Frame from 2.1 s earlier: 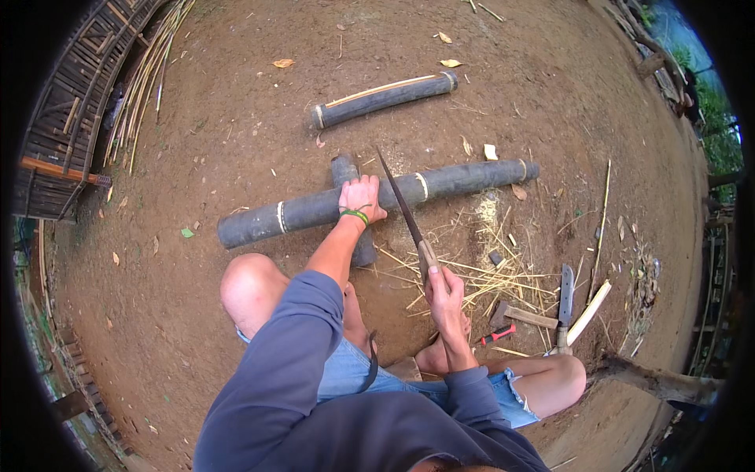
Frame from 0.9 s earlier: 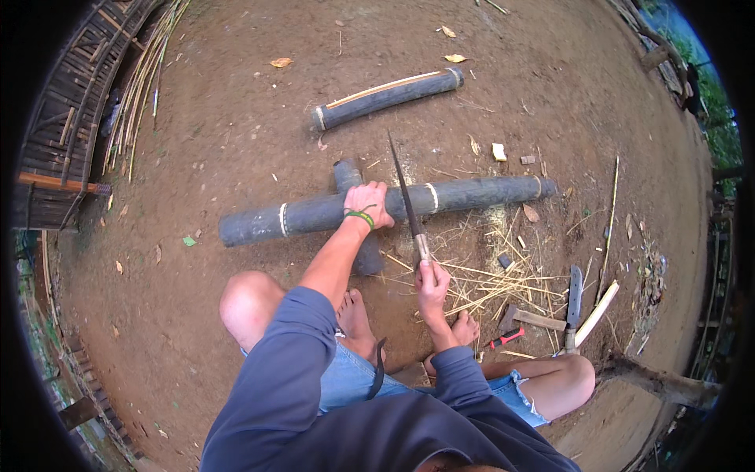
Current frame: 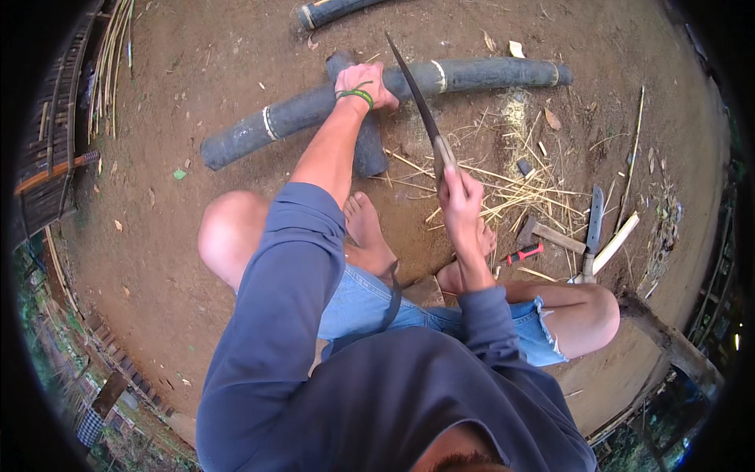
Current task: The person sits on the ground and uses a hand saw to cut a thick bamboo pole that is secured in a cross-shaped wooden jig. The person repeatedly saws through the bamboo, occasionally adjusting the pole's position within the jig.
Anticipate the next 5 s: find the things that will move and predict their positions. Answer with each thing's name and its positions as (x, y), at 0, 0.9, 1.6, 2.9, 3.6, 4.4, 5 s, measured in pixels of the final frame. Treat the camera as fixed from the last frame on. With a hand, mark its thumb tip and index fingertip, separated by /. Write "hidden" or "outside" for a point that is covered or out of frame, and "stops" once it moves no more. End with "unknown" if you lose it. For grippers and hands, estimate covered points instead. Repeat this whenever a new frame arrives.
hand saw with wooden handle: (431, 127) (428, 110) (407, 85) (457, 129) (445, 145) (433, 148) (421, 86)
long thick dark bamboo pole: (392, 83) (405, 87) (394, 92) (411, 93) (404, 93) (402, 105) (408, 99)
left hand: (394, 104)/(377, 76) (400, 105)/(385, 77) (391, 115)/(374, 86) (405, 114)/(393, 73) (397, 113)/(384, 75) (392, 126)/(381, 94) (401, 125)/(391, 91)
right hand: (446, 171)/(441, 192) (438, 139)/(435, 155) (418, 114)/(417, 137) (469, 166)/(463, 187) (454, 184)/(445, 199) (444, 191)/(439, 206) (429, 111)/(429, 132)

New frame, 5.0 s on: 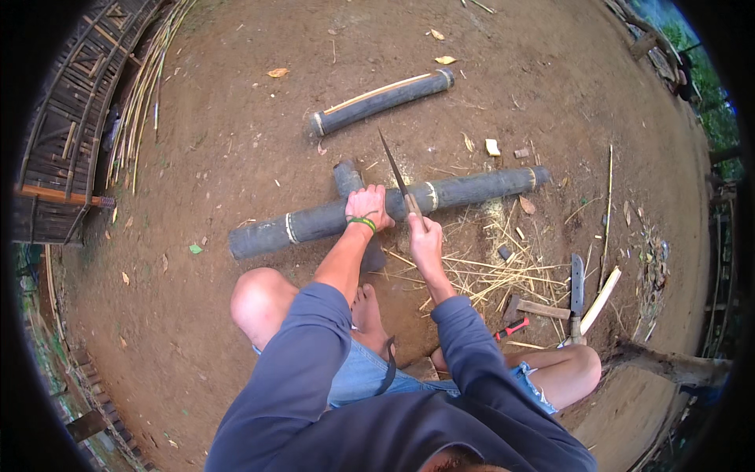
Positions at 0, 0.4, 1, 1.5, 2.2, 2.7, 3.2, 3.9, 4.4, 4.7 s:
hand saw with wooden handle: (405, 192) (414, 206) (411, 232) (421, 251) (402, 192) (423, 219) (402, 208) (419, 239) (422, 240) (411, 208)
long thick dark bamboo pole: (395, 203) (399, 204) (387, 204) (387, 207) (393, 202) (407, 219) (390, 212) (396, 205) stops
left hand: (390, 226)/(380, 197) (395, 222)/(385, 194) (382, 220)/(370, 194) (384, 229)/(373, 202) (389, 223)/(378, 195) (400, 235)/(398, 207) (387, 232)/(376, 203) (395, 225)/(380, 195) stops
right hand: (412, 214)/(414, 231) (426, 230)/(423, 246) (421, 267)/(422, 275) (433, 284)/(432, 299) (413, 210)/(414, 224) (425, 250)/(420, 266) (409, 238)/(407, 247) (430, 272)/(424, 285) (437, 275)/(435, 297) (421, 234)/(419, 247)

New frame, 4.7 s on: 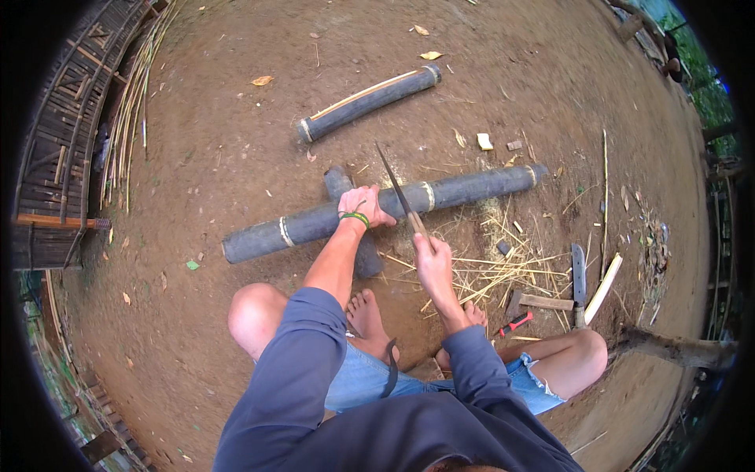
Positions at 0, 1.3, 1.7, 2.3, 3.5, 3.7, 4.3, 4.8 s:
hand saw with wooden handle: (407, 209) (411, 233) (405, 195) (423, 173) (517, 241) (542, 217) hidden hidden
left hand: (393, 222)/(373, 197) (387, 224)/(367, 200) (390, 223)/(375, 197) (389, 218)/(373, 185) (391, 229)/(372, 192) (383, 223)/(362, 188) (373, 234)/(361, 193) (372, 233)/(365, 192)
right hand: (418, 235)/(417, 248) (420, 263)/(416, 263) (409, 221)/(403, 229) (422, 190)/(421, 198) (477, 266)/(489, 263) (515, 213)/(519, 225) (569, 188)/(570, 198) (524, 146)/(525, 153)

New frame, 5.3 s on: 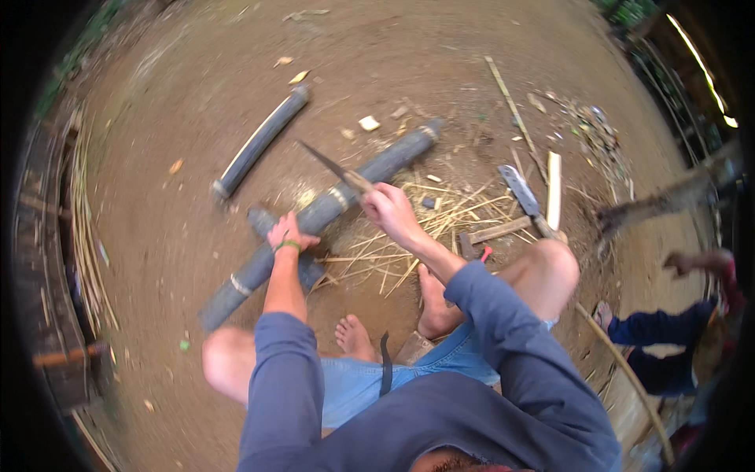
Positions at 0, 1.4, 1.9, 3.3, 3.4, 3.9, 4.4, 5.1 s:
hand saw with wooden handle: (347, 177) (356, 245) (334, 222) (362, 251) (327, 212) (318, 206) (320, 205) (355, 250)
right hand: (365, 193)/(365, 204) (379, 266)/(393, 285) (355, 240)/(364, 258) (375, 261)/(386, 273) (353, 237)/(363, 254) (339, 225)/(351, 242) (335, 216)/(344, 235) (368, 262)/(374, 272)

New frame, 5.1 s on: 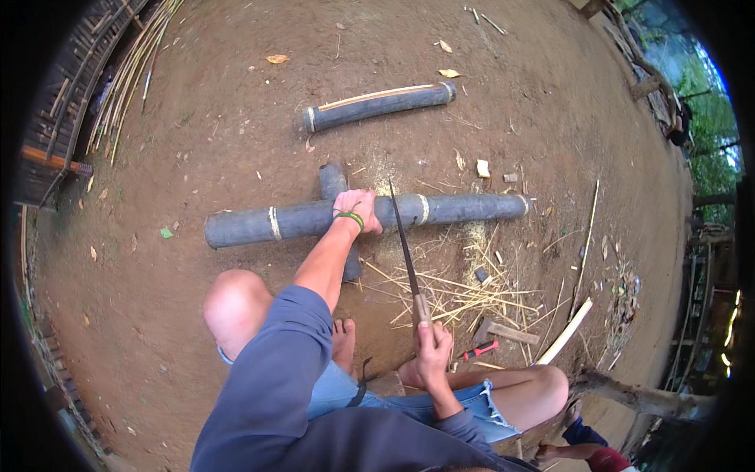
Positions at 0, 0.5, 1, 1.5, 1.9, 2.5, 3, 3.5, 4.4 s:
hand saw with wooden handle: (413, 281) (411, 235) (413, 202) (408, 240) (409, 248) (411, 217) (411, 202) (407, 243) (418, 279)
right hand: (419, 303)/(414, 311) (423, 271)/(415, 287) (420, 232)/(415, 249) (417, 278)/(415, 294) (414, 287)/(411, 294) (418, 246)/(411, 268) (418, 235)/(413, 255) (418, 269)/(412, 287) (424, 304)/(417, 315)

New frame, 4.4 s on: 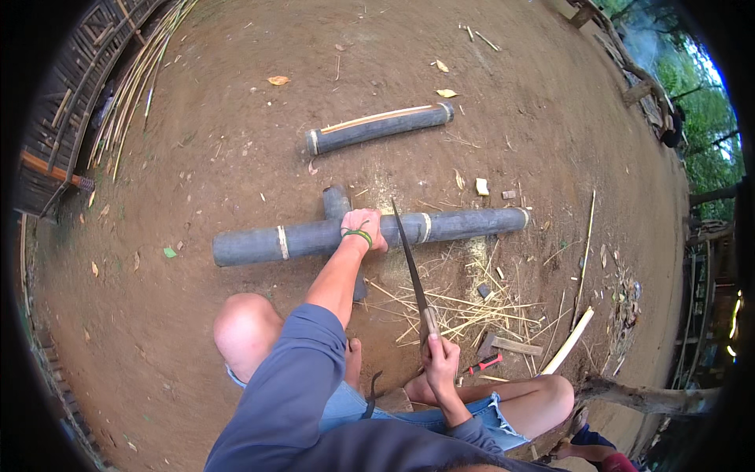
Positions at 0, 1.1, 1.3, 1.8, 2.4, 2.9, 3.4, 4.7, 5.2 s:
hand saw with wooden handle: (420, 295) (421, 305) (414, 223) (411, 254) (403, 222) (428, 293) (408, 284) (397, 233) (421, 300)
long thick dark bamboo pole: (387, 231) (385, 226) (394, 226) (386, 229) (387, 231) (386, 229) (376, 235) (380, 235) (383, 248)
left hand: (383, 247)/(373, 222) (381, 243)/(373, 218) (389, 246)/(382, 219) (382, 247)/(374, 223) (385, 251)/(375, 226) (384, 246)/(376, 223) (374, 251)/(365, 228) (380, 252)/(371, 229) (380, 267)/(373, 235)
right hand: (428, 319)/(421, 329) (430, 328)/(430, 341) (427, 254)/(419, 275) (423, 282)/(419, 299) (415, 251)/(411, 263) (438, 317)/(432, 322) (417, 304)/(412, 312) (412, 258)/(409, 279) (435, 333)/(428, 350)

